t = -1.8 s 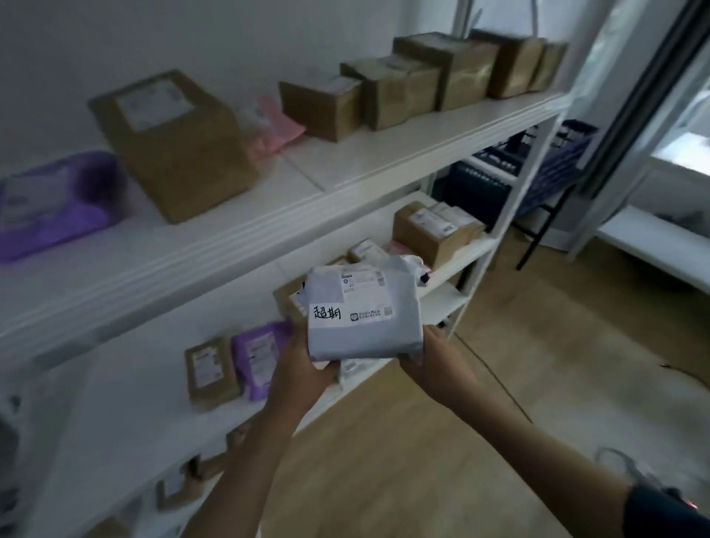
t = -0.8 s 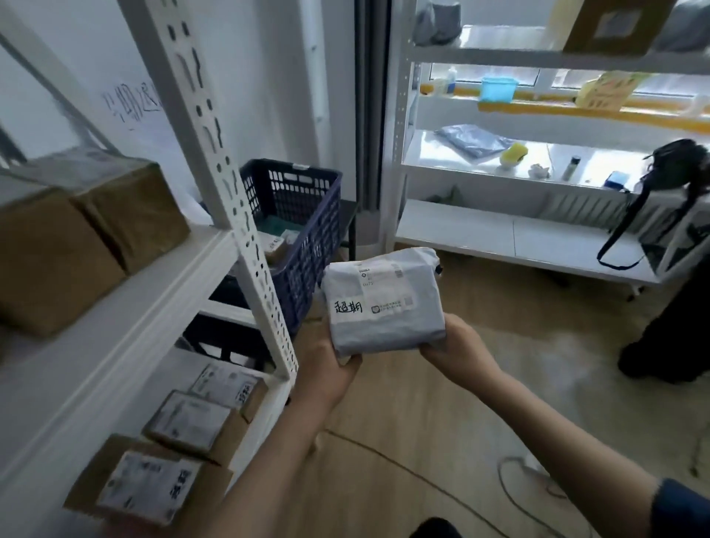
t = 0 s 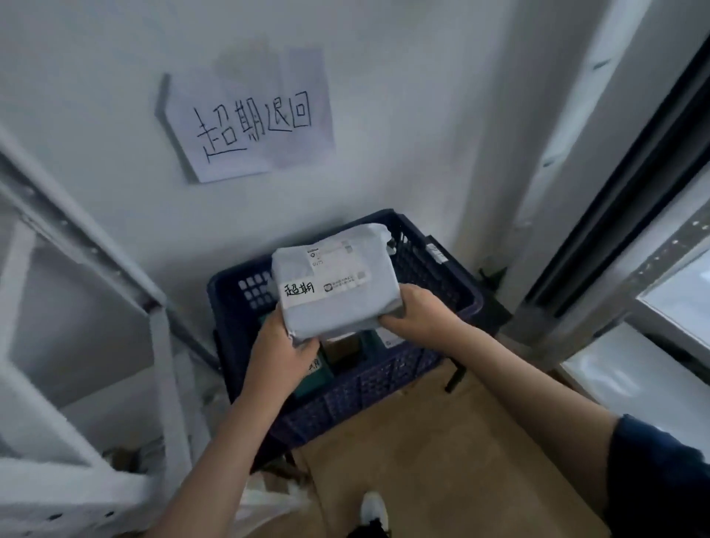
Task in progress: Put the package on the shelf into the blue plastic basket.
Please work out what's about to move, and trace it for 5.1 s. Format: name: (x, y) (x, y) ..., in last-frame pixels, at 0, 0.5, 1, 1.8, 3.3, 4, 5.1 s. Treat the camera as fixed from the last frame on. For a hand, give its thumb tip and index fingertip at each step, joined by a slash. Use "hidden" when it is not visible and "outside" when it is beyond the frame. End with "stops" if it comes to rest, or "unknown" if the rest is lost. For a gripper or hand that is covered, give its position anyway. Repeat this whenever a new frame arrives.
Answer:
gray plastic mailer: (336, 282) (371, 258) (369, 269) (375, 272) hidden hidden hidden
left hand: (319, 336)/(308, 301) (360, 301)/(359, 278) (359, 312)/(365, 303) (345, 310)/(320, 297) unknown
right hand: (378, 318)/(378, 308) (407, 278)/(408, 259) (399, 285)/(408, 268) (395, 284)/(389, 255) outside unknown

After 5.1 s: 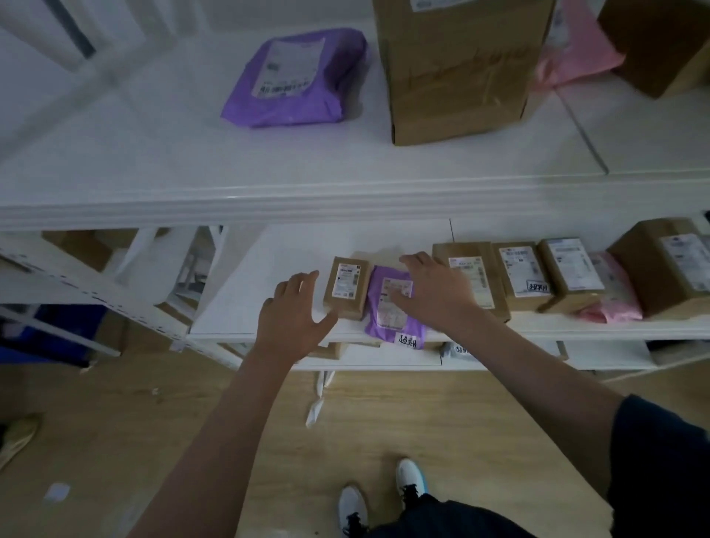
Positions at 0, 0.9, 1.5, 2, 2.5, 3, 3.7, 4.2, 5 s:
small cardboard box: (347, 286) (348, 284) (332, 275) (305, 284) (300, 300) stops
purple plastic mailer: (394, 306) (394, 306) (394, 306) (394, 306) (394, 306) (394, 306) (394, 306) (396, 306) (383, 283)
left hand: (335, 309)/(313, 273) (347, 316)/(334, 287) (319, 326)/(302, 286) (294, 328)/(279, 294) (290, 338)/(286, 318) (289, 356)/(272, 334) (362, 357)/(353, 329) (371, 340)/(362, 312) (377, 333)/(357, 292)
right hand: (392, 287)/(403, 258) (348, 313)/(367, 290) (337, 324)/(356, 277) (312, 327)/(326, 295) (304, 335)/(316, 316) (377, 341)/(387, 317) (438, 352)/(442, 331) (430, 331)/(431, 313) (416, 311)/(416, 285)

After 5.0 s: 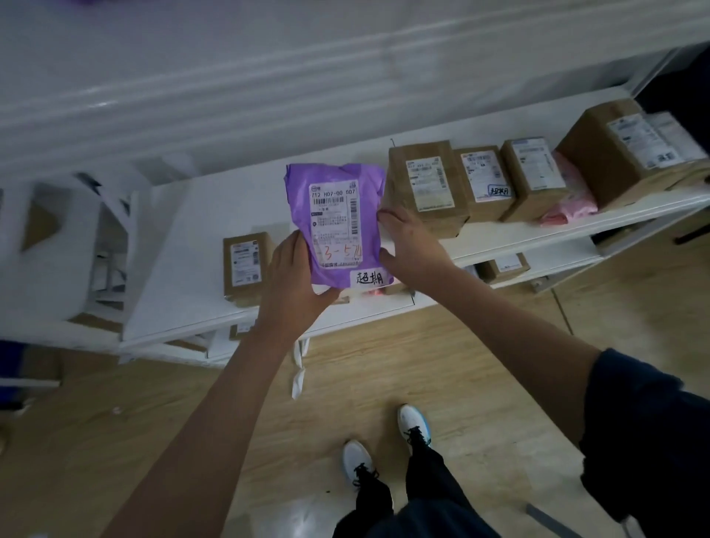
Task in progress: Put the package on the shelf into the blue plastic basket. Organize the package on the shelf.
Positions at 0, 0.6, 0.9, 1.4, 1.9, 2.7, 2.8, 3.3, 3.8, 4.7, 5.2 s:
purple plastic mailer: (337, 225) (381, 208) (568, 205) outside outside outside outside outside stops
left hand: (343, 286)/(309, 244) (392, 290)/(344, 212) (578, 301)/(545, 191) outside outside outside outside outside outside outside outside
right hand: (381, 250)/(376, 220) (436, 244)/(430, 205) (622, 257)/(630, 208) outside outside outside outside outside outside outside outside

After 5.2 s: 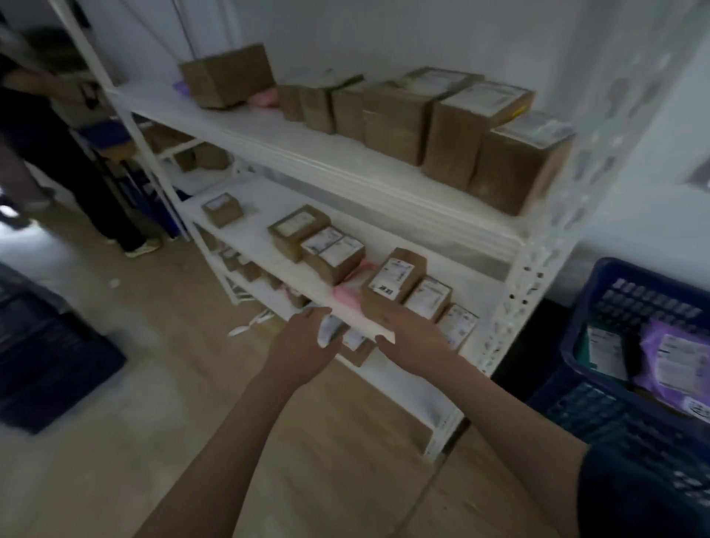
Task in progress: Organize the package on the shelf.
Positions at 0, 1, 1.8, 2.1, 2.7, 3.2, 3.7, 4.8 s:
larger cardboard box with yellowish label: (297, 231) (297, 231) (297, 231) (297, 231) (287, 226) (260, 204) (255, 219) (247, 213)
left hand: (337, 335)/(333, 312) (240, 215)/(239, 201) (249, 224)/(263, 210) (257, 236)/(272, 221) (261, 236)/(270, 227) (232, 217)/(238, 203) (229, 230)/(236, 221) (240, 237)/(249, 215)
right hand: (374, 334)/(378, 308) (274, 209)/(274, 214) (279, 225)/(288, 226) (288, 243)/(295, 240) (286, 243)/(293, 235) (255, 223)/(264, 208) (252, 234)/(261, 224) (264, 232)/(277, 224)

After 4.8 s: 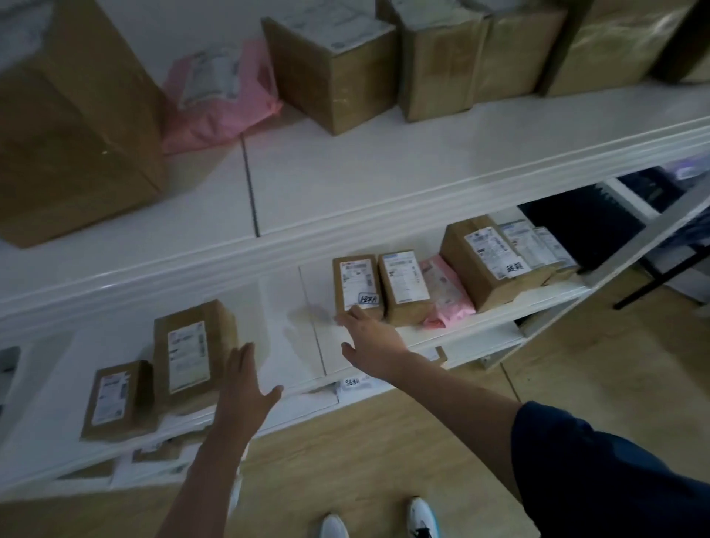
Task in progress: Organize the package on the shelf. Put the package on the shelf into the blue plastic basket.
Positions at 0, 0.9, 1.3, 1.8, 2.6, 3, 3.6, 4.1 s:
cardboard box with blue-outlined sticker: (358, 286) (358, 286) (358, 286) (363, 286) (340, 300) (388, 284) (647, 311) outside
left hand: (280, 386)/(247, 347) (365, 359)/(338, 322) (359, 347)/(334, 314) (358, 328)/(347, 300) (341, 359)/(318, 321) (374, 347)/(353, 299) (635, 363)/(607, 311) outside
right hand: (346, 339)/(340, 315) (437, 313)/(428, 297) (423, 308)/(416, 288) (387, 292)/(387, 282) (397, 328)/(382, 295) (440, 320)/(430, 271) (671, 391)/outside outside

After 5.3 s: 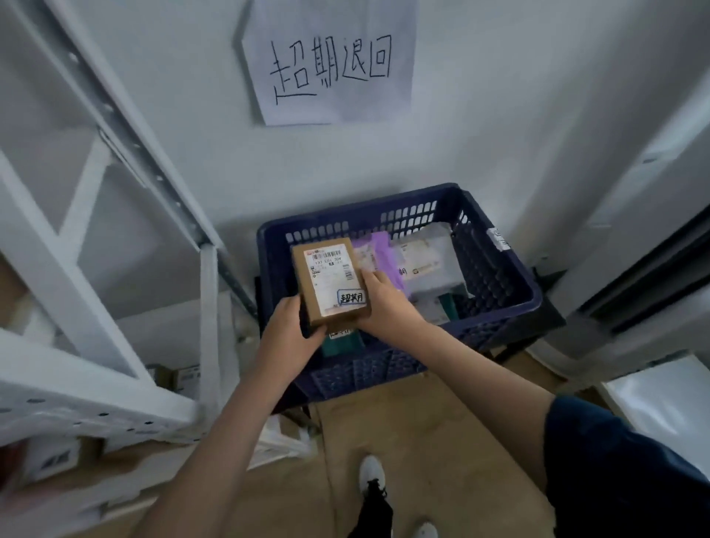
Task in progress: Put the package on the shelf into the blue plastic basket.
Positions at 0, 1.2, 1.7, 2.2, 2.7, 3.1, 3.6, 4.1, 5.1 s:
cardboard box with blue-outlined sticker: (331, 281) (326, 301) (322, 306) (322, 306) hidden hidden hidden hidden hidden
left hand: (324, 330)/(315, 301) (336, 324)/(321, 293) (283, 475)/(263, 435) outside outside outside outside outside outside
right hand: (343, 319)/(356, 270) (370, 315)/(364, 287) (329, 446)/(316, 397) outside outside outside outside outside outside

